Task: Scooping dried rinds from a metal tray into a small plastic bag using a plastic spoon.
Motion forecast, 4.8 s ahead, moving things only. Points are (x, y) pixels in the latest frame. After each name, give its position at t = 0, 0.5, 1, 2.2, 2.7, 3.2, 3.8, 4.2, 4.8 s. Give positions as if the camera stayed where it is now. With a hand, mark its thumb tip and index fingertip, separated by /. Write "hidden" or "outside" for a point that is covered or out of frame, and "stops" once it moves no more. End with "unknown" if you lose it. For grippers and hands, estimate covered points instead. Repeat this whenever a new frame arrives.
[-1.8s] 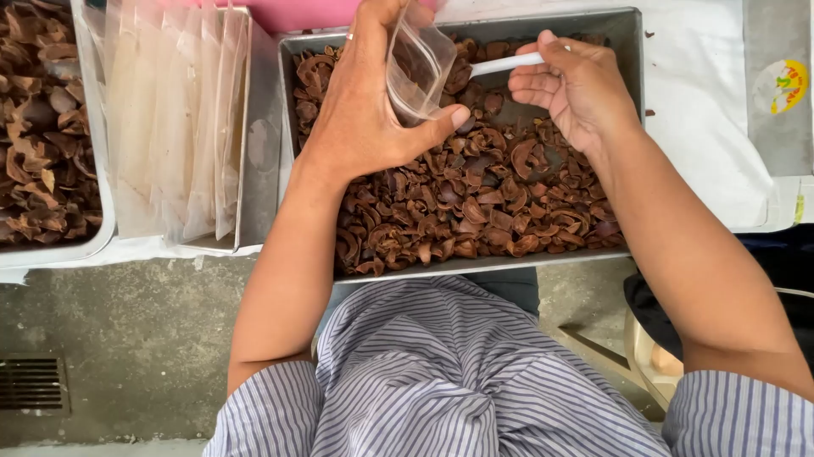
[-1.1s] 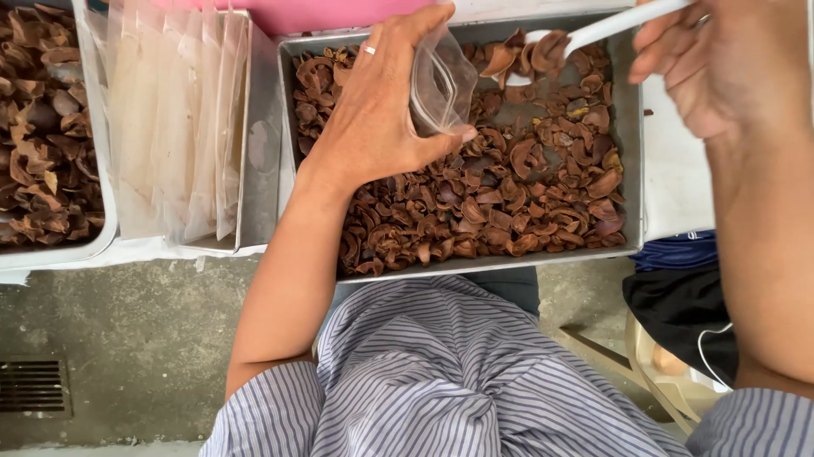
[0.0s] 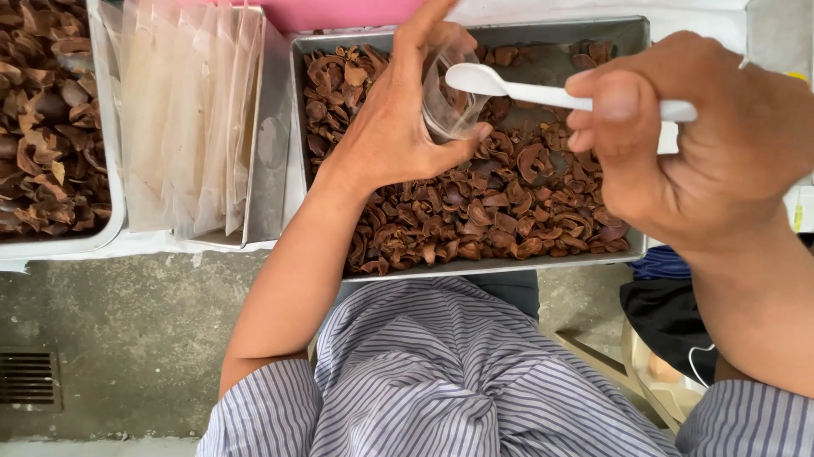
white plastic spoon: (560, 96) (528, 139) (702, 90) (517, 111) (520, 108) (615, 30) (524, 97) (528, 99) (652, 60)
small clear plastic bag: (453, 94) (458, 115) (453, 97) (442, 89) (442, 91) (465, 98) (469, 103) (464, 113) (458, 94)
left hand: (484, 131)/(445, 6) (487, 141)/(439, 17) (482, 126)/(434, 7) (473, 120)/(444, 24) (476, 121)/(444, 17) (506, 141)/outside (508, 148)/outside (502, 148)/(432, 3) (493, 129)/outside
right hand: (607, 90)/(591, 90) (557, 137)/(552, 123) (761, 46)/(736, 66) (548, 75)/(529, 98) (559, 64)/(541, 86) outside (544, 60)/(548, 86) (552, 80)/(551, 85) (708, 0)/(673, 52)

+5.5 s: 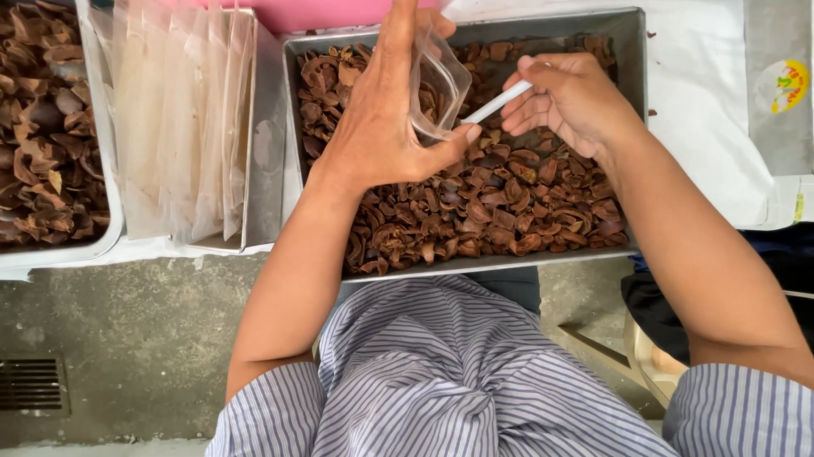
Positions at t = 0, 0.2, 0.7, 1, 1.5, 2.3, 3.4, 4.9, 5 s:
white plastic spoon: (496, 104) (498, 106) (615, 41) (570, 14) hidden (530, 107) (571, 126) (552, 160) (548, 161)
small clear plastic bag: (439, 84) (436, 84) (451, 96) (464, 103) (459, 99) (459, 114) (453, 103) hidden hidden
left hand: (478, 126)/outside (477, 123)/outside (489, 134)/outside (509, 153)/outside (508, 151)/outside (495, 139)/(412, 3) (488, 130)/outside (275, 65)/(211, 48) (263, 84)/(196, 69)
right hand: (519, 64)/(505, 89) (519, 68)/(505, 92) outside outside/(619, 3) (599, 58)/(606, 47) (563, 80)/(575, 79) (582, 114)/(562, 98) (585, 158)/(567, 154) (584, 155)/(567, 150)

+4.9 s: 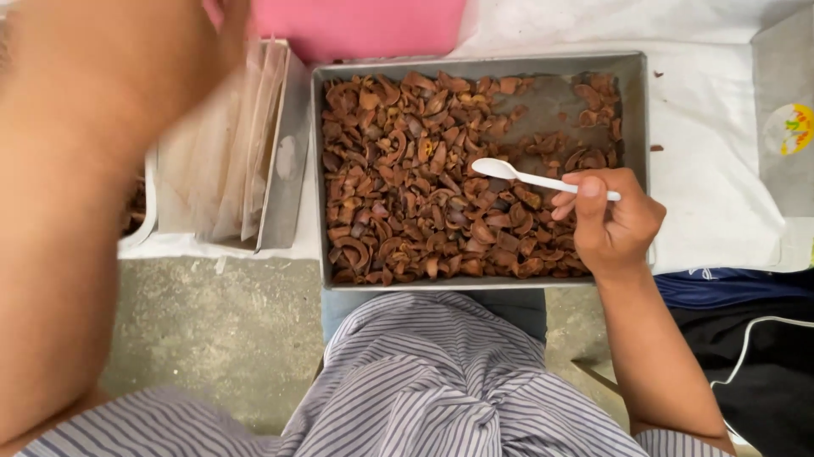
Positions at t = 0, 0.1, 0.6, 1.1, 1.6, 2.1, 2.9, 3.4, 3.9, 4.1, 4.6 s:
white plastic spoon: (544, 182) (541, 182) (560, 171) (581, 172) (572, 191) (570, 199) (570, 199) (570, 199) (570, 199) hidden hidden
small clear plastic bag: hidden hidden hidden (224, 82) (283, 115) (507, 151) (532, 139) (534, 180) (516, 197) (515, 196) (502, 192)
left hand: (305, 86)/(251, 70) (293, 103)/(236, 87) (249, 85)/(236, 111) (237, 103)/(237, 137) (197, 59)/(217, 67) (451, 133)/(469, 99) (482, 194)/(501, 174) (495, 199)/(505, 136) (522, 268)/(492, 104) (512, 240)/(476, 101) (509, 223)/(499, 130)
right hand: (588, 185)/(572, 180) (587, 182)/(573, 177) (616, 164)/(595, 166) (611, 177)/(622, 157) (599, 213)/(612, 204) (547, 209)/(573, 172) (546, 235)/(659, 76) (504, 246)/(649, 85) (488, 299)/(636, 106) (494, 300)/(560, 180) (492, 289)/(508, 177)

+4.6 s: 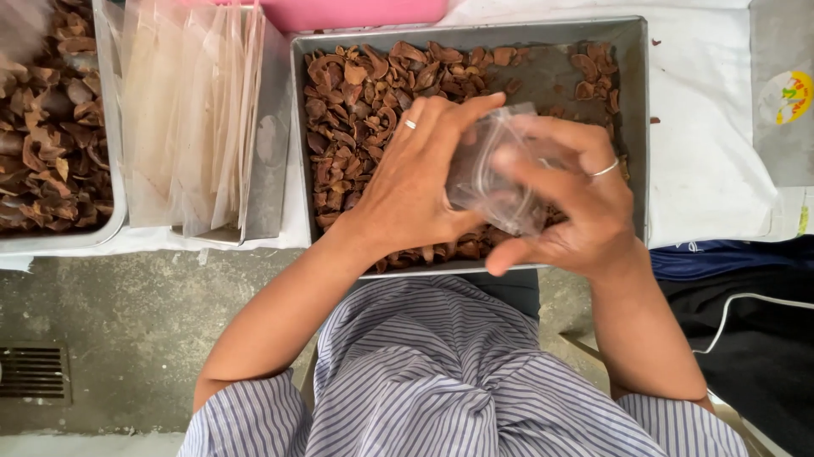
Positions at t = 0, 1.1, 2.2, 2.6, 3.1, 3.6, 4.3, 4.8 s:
white plastic spoon: hidden (579, 85) (608, 97) (484, 122) (462, 149) (649, 198) (490, 170) (512, 153)
small clear plastic bag: (499, 171) (432, 119) (433, 109) (457, 122) (453, 137) (446, 120) (437, 124) (433, 122)
left hand: (505, 204)/(495, 105) (457, 152)/(414, 50) (452, 143)/(412, 46) (479, 205)/(428, 52) (484, 195)/(448, 75) (467, 172)/(430, 58) (462, 175)/(421, 58) (455, 175)/(413, 56)
right hand: (491, 273)/(506, 155) (593, 92)/(589, 89) (627, 92)/(598, 77) (543, 114)/(535, 127) (535, 143)/(516, 157) (655, 193)/(674, 193) (496, 178)/(497, 169) (529, 156)/(523, 153)

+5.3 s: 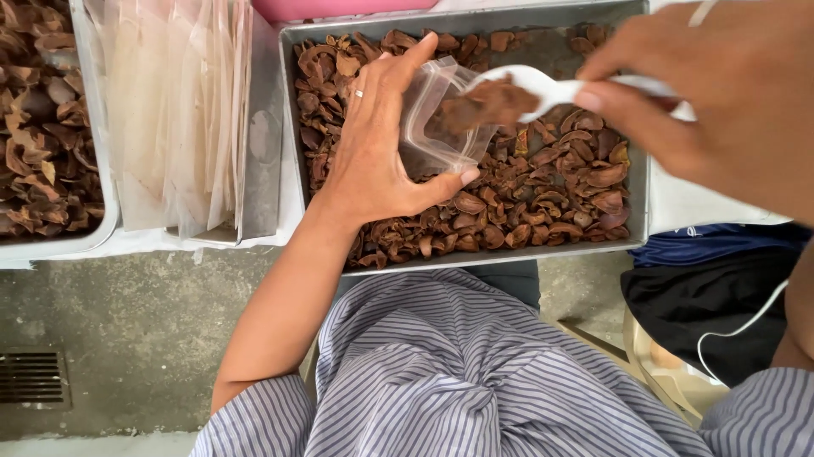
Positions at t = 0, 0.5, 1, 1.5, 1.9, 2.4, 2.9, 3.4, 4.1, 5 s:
white plastic spoon: (579, 91) (632, 86) (488, 104) (487, 104) (618, 54) (626, 46) (546, 82) (490, 98) (617, 66) (590, 135)
small clear plastic bag: (448, 117) (412, 93) (412, 94) (410, 94) (434, 97) (438, 95) (414, 91) (416, 89) (441, 102) (418, 93)
left hand: (470, 176)/(430, 48) (448, 147)/(375, 22) (447, 147)/(374, 22) (444, 145)/(373, 20) (465, 153)/(403, 27) (467, 155)/(405, 28) (452, 142)/(373, 20) (450, 142)/(376, 21) (470, 159)/(415, 32) (454, 143)/(381, 26)
right hand: (580, 98)/(596, 79) (656, 84)/(657, 75) (500, 109)/(494, 97) (504, 111)/(491, 99) (635, 57)/(608, 46) (654, 70)/(643, 32) (559, 92)/(557, 83) (508, 106)/(501, 93) (633, 72)/(619, 53) (605, 137)/(603, 133)

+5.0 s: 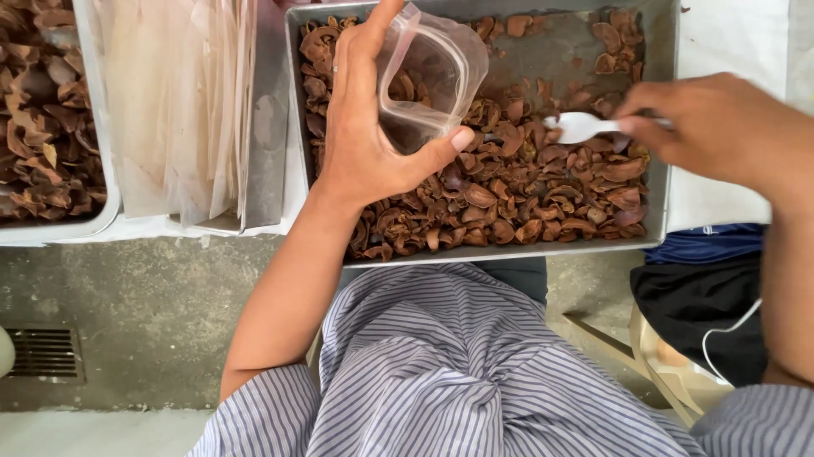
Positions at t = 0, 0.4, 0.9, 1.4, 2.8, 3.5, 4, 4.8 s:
white plastic spoon: (608, 126) (500, 119) (507, 127) (565, 48) (505, 111) (583, 19) (606, 203) (675, 194)
small clear plastic bag: (430, 76) (429, 75) (430, 78) (441, 88) (417, 78) (428, 83) (428, 80) (424, 78)
left hand: (466, 131)/(392, 2) (463, 132)/(391, 4) (464, 136)/(396, 3) (474, 147)/(415, 9) (449, 135)/(377, 5) (460, 145)/(393, 4) (459, 141)/(391, 3) (453, 139)/(386, 1)
right hand: (624, 128)/(621, 124) (514, 128)/(505, 116) (527, 128)/(514, 124) (614, 47)/(607, 42) (520, 116)/(514, 108) (602, 26)/(617, 21) (614, 200)/(641, 208) (687, 177)/(721, 183)

